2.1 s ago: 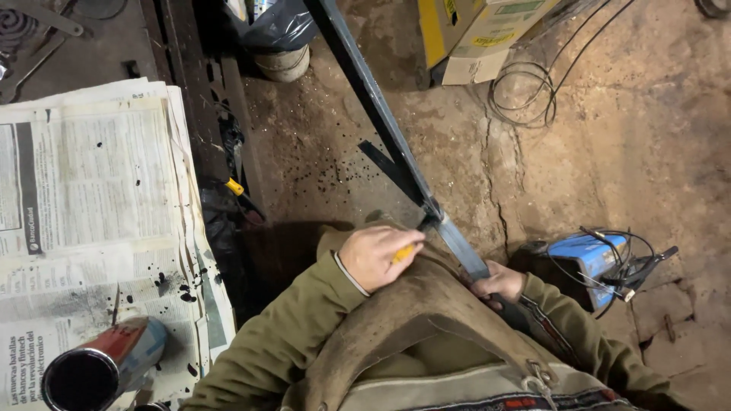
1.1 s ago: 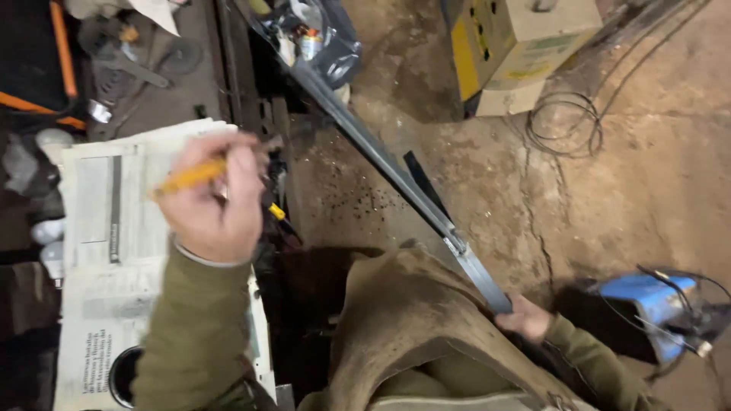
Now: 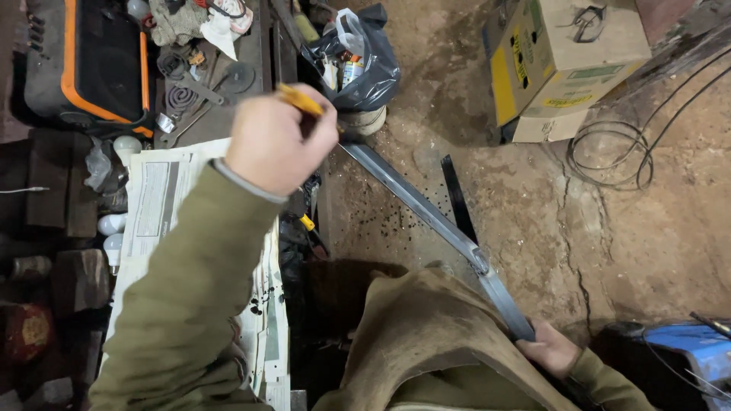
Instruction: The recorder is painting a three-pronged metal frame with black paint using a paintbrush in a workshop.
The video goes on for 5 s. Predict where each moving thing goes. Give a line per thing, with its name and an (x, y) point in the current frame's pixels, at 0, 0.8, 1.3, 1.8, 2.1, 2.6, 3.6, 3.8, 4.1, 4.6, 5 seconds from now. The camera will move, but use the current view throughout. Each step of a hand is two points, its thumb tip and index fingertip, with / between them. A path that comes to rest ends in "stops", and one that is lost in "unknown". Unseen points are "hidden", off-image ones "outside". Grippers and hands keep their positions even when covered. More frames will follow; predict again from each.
three-pronged metal frame: (474, 256) (469, 257) (471, 257) (459, 260) (459, 264) (458, 266) (441, 263) (442, 261) (439, 261) (438, 268) (451, 268)
yellow-handled paintbrush: (311, 110) (348, 160) (367, 184) (386, 215) (391, 225) (415, 241) (444, 279) (444, 283) (448, 283) (418, 261) (344, 199)
left hand: (322, 101)/(313, 106) (352, 152)/(345, 150) (370, 176)/(367, 171) (390, 210)/(383, 199) (394, 222)/(389, 210) (416, 239)/(412, 228) (449, 278)/(445, 263) (451, 283)/(451, 267) (453, 292)/(454, 271) (423, 266)/(420, 252) (350, 204)/(350, 196)
right hand: (516, 343)/(506, 325) (518, 344)/(514, 341) (518, 345)/(503, 327) (511, 348)/(499, 330) (511, 348)/(497, 326) (510, 351)/(493, 328) (498, 351)/(491, 334) (497, 347)/(482, 318) (493, 347)/(482, 323) (492, 349)/(483, 327) (496, 351)/(496, 340)

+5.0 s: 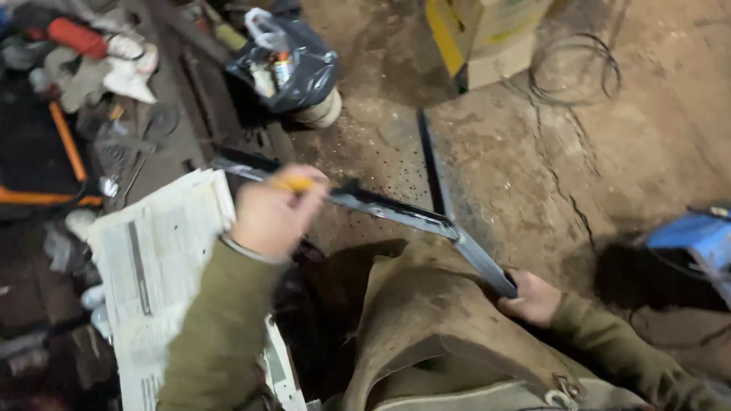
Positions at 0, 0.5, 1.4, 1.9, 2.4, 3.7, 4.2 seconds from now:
three-pronged metal frame: (449, 228) (457, 216) (456, 172) (455, 175) (444, 179) (402, 215) (405, 203)
yellow-handled paintbrush: (313, 186) (368, 222) outside (154, 407) (167, 396) outside outside
left hand: (320, 190)/(319, 182) (354, 235)/(352, 206) outside (158, 402)/(143, 409) (174, 391)/(159, 396) outside outside
right hand: (502, 304)/(501, 293) (508, 294)/(504, 285) (523, 233)/(519, 217) (535, 237)/(511, 217) (533, 220)/(502, 196) (461, 272)/(455, 256) (459, 279)/(449, 266)

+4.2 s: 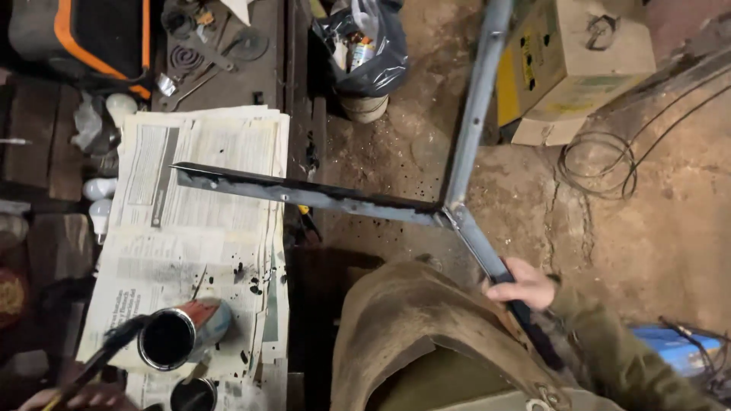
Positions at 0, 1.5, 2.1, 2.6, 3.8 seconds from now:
three-pronged metal frame: (450, 212) (461, 237) (460, 243) (456, 243) (456, 249)
yellow-handled paintbrush: (91, 365) (453, 28) outside (467, 61) (470, 93)
left hand: (75, 405)/(106, 386) (470, 23)/(463, 25) outside (465, 70)/(484, 38) (489, 106)/(488, 92)
right hand: (487, 297)/(477, 283) (500, 328)/(515, 299) (499, 329)/(514, 303) (501, 324)/(510, 313) (492, 328)/(505, 307)

